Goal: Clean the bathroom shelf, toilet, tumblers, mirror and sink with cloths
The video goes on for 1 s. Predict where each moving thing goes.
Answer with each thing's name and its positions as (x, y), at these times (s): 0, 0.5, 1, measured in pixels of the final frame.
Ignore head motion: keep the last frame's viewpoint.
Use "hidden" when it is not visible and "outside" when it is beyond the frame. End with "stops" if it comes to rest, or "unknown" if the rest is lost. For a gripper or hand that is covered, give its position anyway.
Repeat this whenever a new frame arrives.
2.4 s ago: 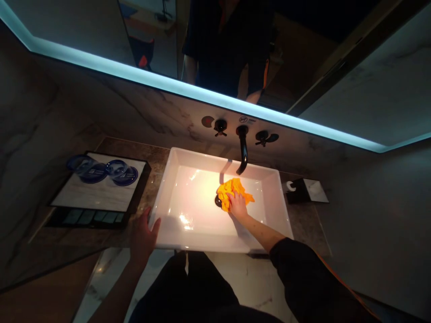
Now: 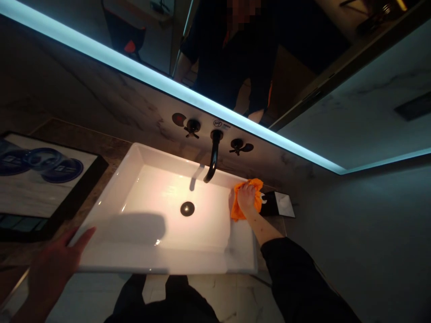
orange cloth: (246, 198) (242, 221) (236, 252)

